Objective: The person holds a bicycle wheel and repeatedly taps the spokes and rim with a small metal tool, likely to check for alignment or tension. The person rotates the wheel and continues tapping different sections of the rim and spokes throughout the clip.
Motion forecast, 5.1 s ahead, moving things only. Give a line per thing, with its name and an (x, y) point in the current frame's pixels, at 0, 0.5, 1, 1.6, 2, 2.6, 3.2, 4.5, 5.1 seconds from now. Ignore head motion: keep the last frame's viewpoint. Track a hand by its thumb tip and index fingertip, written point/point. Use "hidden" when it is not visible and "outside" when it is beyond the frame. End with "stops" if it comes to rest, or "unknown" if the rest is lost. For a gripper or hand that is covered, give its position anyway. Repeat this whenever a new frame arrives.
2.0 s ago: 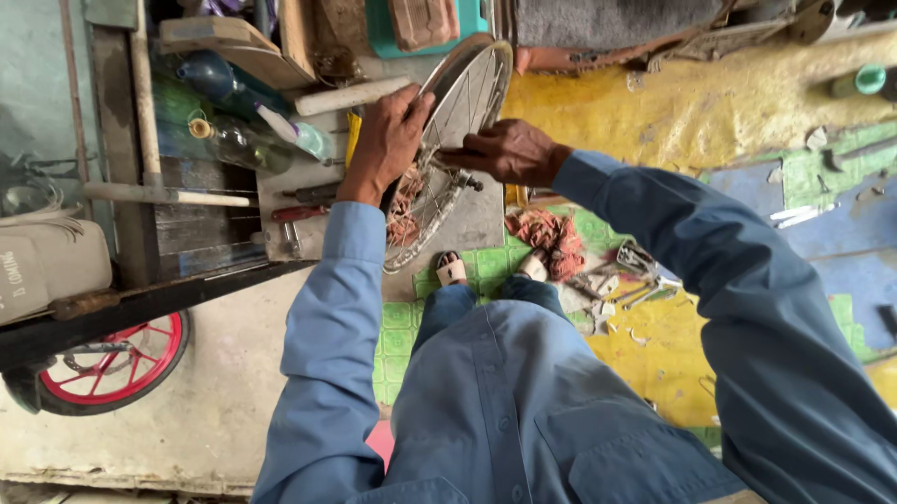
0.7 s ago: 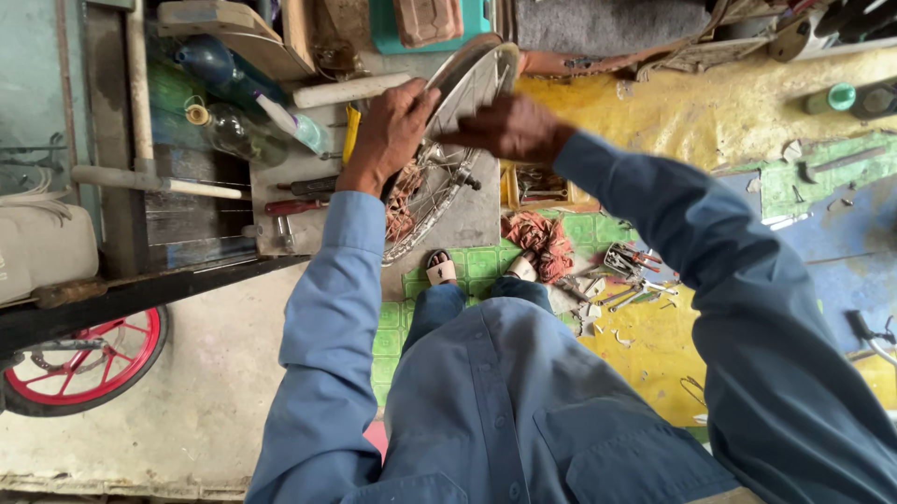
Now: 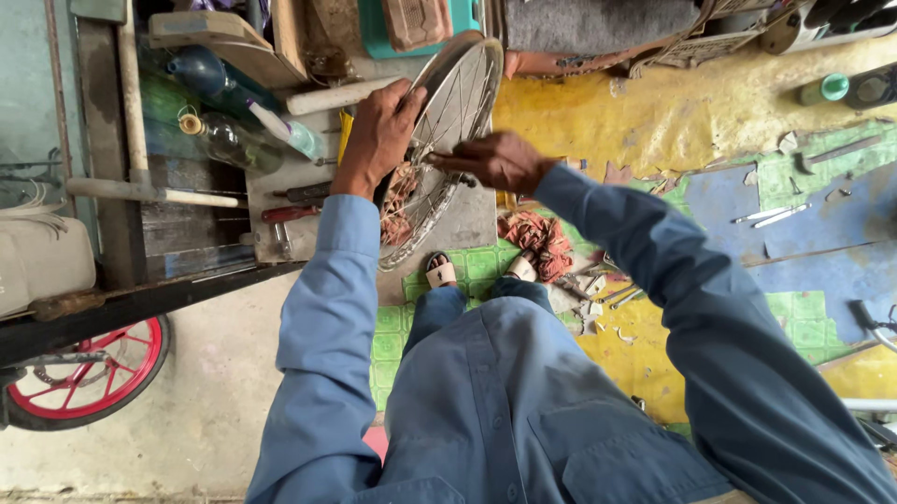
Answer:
spoked metal bicycle wheel: (435, 148) (434, 148) (440, 148) (451, 139) (455, 125) (472, 122) (460, 123) (430, 146) (418, 149)
brown piece of sandpaper: (442, 162) (453, 162) (440, 162) (451, 142) (450, 142) (490, 102) (479, 110) (460, 135) (423, 164)
left hand: (424, 84)/(415, 86) (413, 84)/(409, 105) (418, 84)/(416, 101) (429, 70)/(430, 88) (433, 55)/(429, 59) (488, 72)/(482, 75) (481, 84)/(443, 93) (421, 91)/(403, 70) (396, 92)/(372, 57)
right hand: (457, 158)/(425, 144) (441, 179)/(450, 145) (430, 187)/(439, 152) (468, 155)/(455, 156) (478, 143)/(457, 145) (515, 91)/(497, 92) (490, 121)/(476, 104) (454, 162)/(452, 153) (428, 179)/(412, 160)

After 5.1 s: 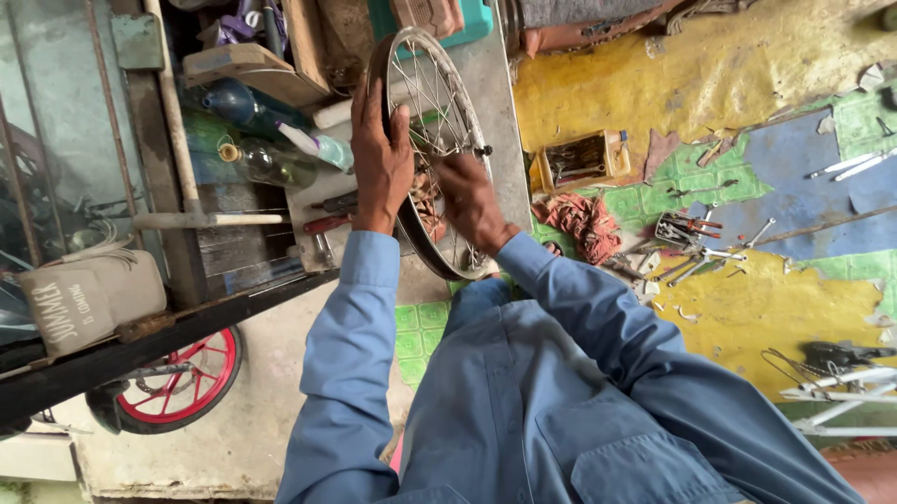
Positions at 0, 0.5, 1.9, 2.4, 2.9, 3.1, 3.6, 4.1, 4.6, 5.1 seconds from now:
brown piece of sandpaper: (439, 168) (428, 176) (431, 190) (467, 172) (442, 210) (423, 235) (452, 191) (459, 177) (446, 240) (465, 222)
left hand: (404, 102)/(377, 71) (406, 104)/(382, 66) (409, 121)/(383, 88) (404, 128)/(382, 95) (398, 127)/(376, 97) (395, 128)/(375, 94) (402, 121)/(384, 88) (410, 118)/(392, 84) (396, 111)/(378, 77) (409, 110)/(394, 70)
right hand: (446, 182)/(427, 166) (440, 193)/(424, 178) (436, 195)/(420, 184) (476, 197)/(467, 190) (458, 236)/(439, 217) (450, 241)/(427, 226) (466, 208)/(443, 194) (472, 195)/(449, 180) (466, 252)/(441, 231) (472, 234)/(449, 227)

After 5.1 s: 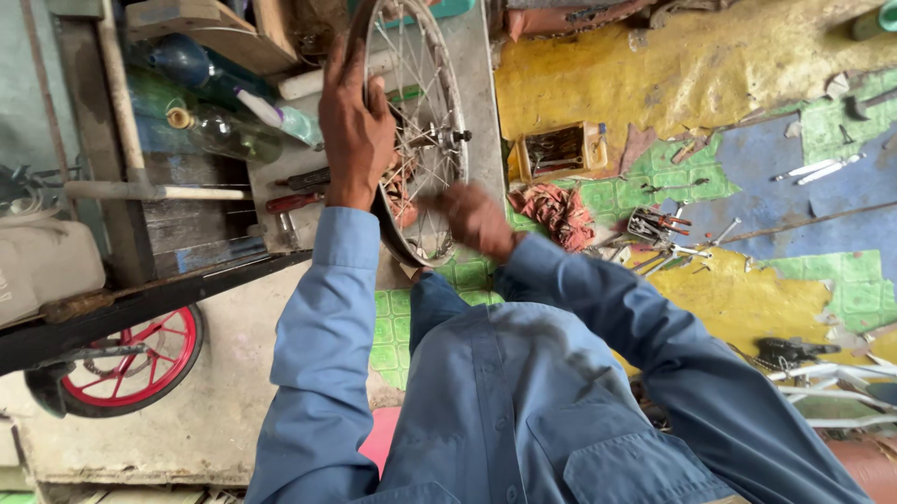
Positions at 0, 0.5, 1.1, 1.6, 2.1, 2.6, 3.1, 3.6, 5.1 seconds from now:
brown piece of sandpaper: (432, 203) (431, 201) (438, 188) (411, 241) (446, 183) (452, 217) (434, 254) (441, 180) (449, 191)
left hand: (375, 81)/(359, 35) (369, 79)/(355, 34) (375, 81)/(358, 41) (368, 84)/(351, 45) (369, 90)/(348, 55) (376, 86)/(354, 53) (369, 88)/(349, 53) stops
right hand: (439, 216)/(415, 207) (445, 210)/(419, 195) (439, 199)/(430, 194) (437, 235)/(414, 225) (459, 194)/(441, 181) (450, 237)/(430, 218) (445, 248)/(425, 237) (451, 185)/(427, 176) (460, 206)/(449, 196)

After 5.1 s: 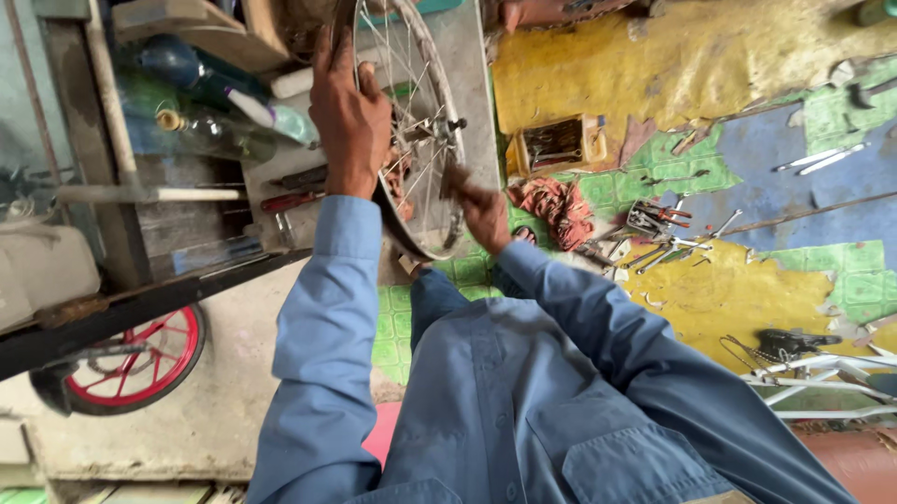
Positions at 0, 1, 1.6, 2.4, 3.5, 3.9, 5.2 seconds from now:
spoked metal bicycle wheel: (406, 126) (418, 123) (413, 119) (423, 116) (420, 114) (424, 119) (432, 109)
brown piece of sandpaper: (453, 181) (442, 224) (477, 142) (439, 162) (467, 138) (443, 145) (465, 125)
left hand: (363, 64)/(344, 27) (419, 47)/outside (385, 91)/(354, 42) (399, 82)/(380, 26) (398, 81)/(374, 31) (406, 78)/(380, 27) (432, 62)/(419, 38)
right hand: (464, 196)/(453, 186) (438, 210)/(432, 210) (481, 155)/(474, 146) (455, 176)/(426, 163) (470, 152)/(465, 132) (449, 171)/(428, 141) (475, 129)/(466, 116)

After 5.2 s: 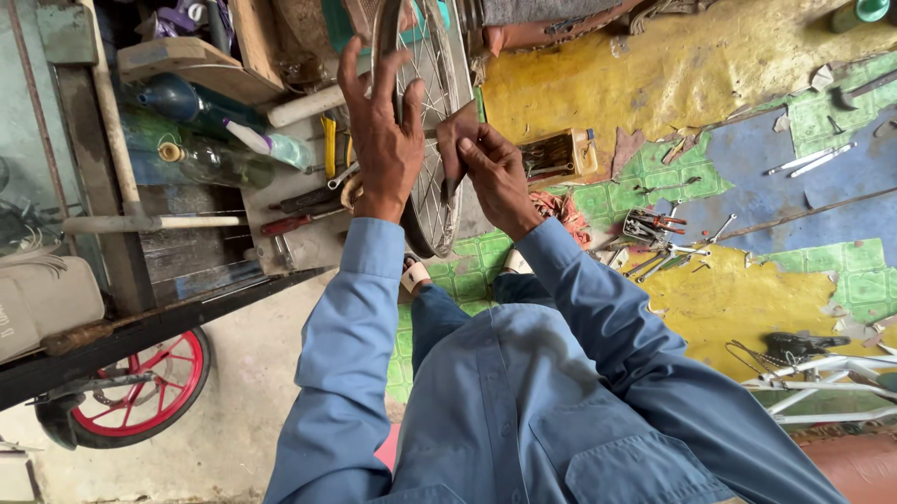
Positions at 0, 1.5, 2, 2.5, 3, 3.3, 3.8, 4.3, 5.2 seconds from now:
spoked metal bicycle wheel: (422, 126) (426, 120) (427, 128) (427, 130) (427, 131) (424, 130) (436, 127) (443, 128) (421, 125)
brown piece of sandpaper: (455, 140) (456, 118) (447, 159) (434, 149) (434, 166) (428, 166) (450, 151) (449, 161) (417, 204)
left hand: (420, 82)/(406, 60) (436, 95)/(431, 99) (421, 90)/(397, 42) (419, 91)/(390, 49) (419, 90)/(395, 49) (418, 83)/(392, 42) (434, 90)/(409, 48) (440, 89)/(417, 47) (412, 72)/(387, 30)
right hand: (465, 144)/(456, 132) (449, 116)/(449, 107) (441, 161)/(443, 148) (437, 178)/(423, 156) (436, 182)/(426, 165) (435, 180)/(416, 165) (458, 162)/(441, 147) (452, 165)/(441, 150) (440, 212)/(413, 195)

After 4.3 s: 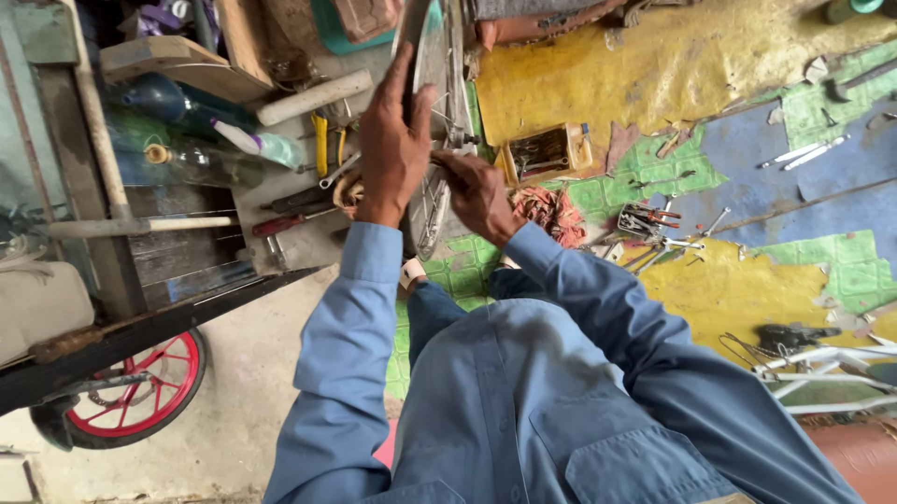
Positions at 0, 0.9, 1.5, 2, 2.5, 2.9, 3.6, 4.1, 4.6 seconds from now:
spoked metal bicycle wheel: (433, 129) (411, 125) (397, 129) (396, 127) (404, 125) (399, 129) (396, 128) (402, 128) (393, 128)
brown piece of sandpaper: (440, 161) (409, 205) (404, 205) (415, 168) (389, 128) (408, 167) (437, 171) (435, 147) (421, 182)
left hand: (429, 90)/(405, 47) (401, 73)/(374, 29) (376, 76)/(351, 33) (342, 82)/(343, 46) (332, 92)/(360, 53) (370, 89)/(355, 56) (372, 82)/(348, 44) (389, 84)/(360, 43) (369, 87)/(342, 48)
right hand: (443, 165)/(432, 150) (431, 212)/(404, 196) (426, 208)/(399, 196) (423, 180)/(402, 158) (403, 136)/(379, 108) (422, 179)/(403, 158) (444, 176)/(427, 158) (443, 162)/(424, 142) (439, 190)/(410, 175)

